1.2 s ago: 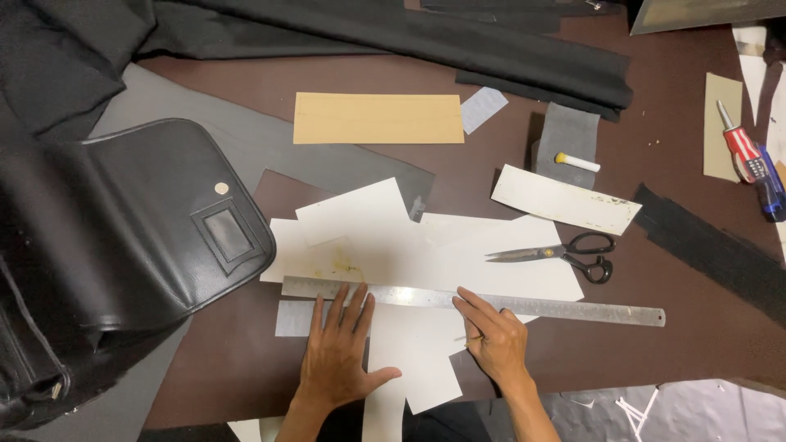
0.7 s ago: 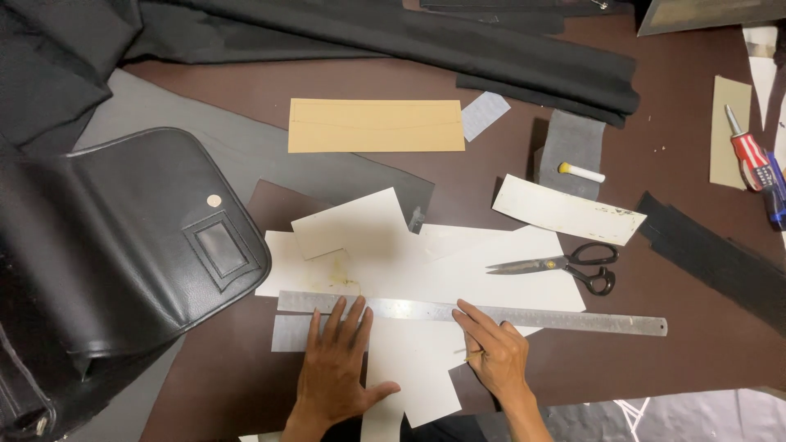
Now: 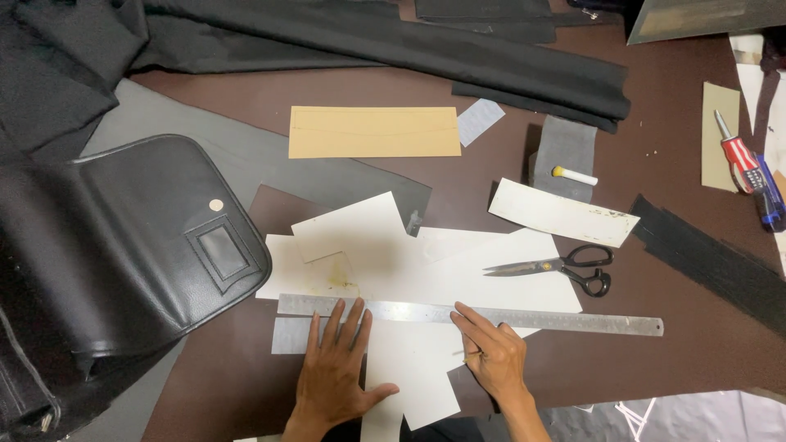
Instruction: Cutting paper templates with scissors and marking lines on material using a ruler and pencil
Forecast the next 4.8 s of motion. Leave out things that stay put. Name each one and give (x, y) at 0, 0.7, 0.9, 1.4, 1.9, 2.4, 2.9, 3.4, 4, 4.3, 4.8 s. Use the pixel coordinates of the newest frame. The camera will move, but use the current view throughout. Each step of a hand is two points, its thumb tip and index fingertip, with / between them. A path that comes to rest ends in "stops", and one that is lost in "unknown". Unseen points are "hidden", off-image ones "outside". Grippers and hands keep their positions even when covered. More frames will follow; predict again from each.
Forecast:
thin marking pencil: (467, 352) (465, 350) (466, 350) (466, 349) (465, 347) (466, 348) (465, 348) (511, 324) (392, 279) (388, 278) (395, 276)
left hand: (403, 387)/(369, 313) (403, 386)/(368, 314) (403, 386)/(368, 313) (403, 385)/(369, 312) (401, 384)/(368, 310) (400, 380)/(368, 311) (413, 360)/(369, 308) (425, 378)/(394, 310) stops
right hand: (479, 325)/(454, 314) (483, 327)/(454, 314) (483, 327)/(454, 313) (483, 325)/(455, 314) (485, 326)/(455, 313) (481, 323)/(454, 313) (476, 320)/(453, 314) (506, 317)/(495, 324) (392, 282)/(384, 290) (384, 283)/(384, 289) (394, 280)/(392, 286)

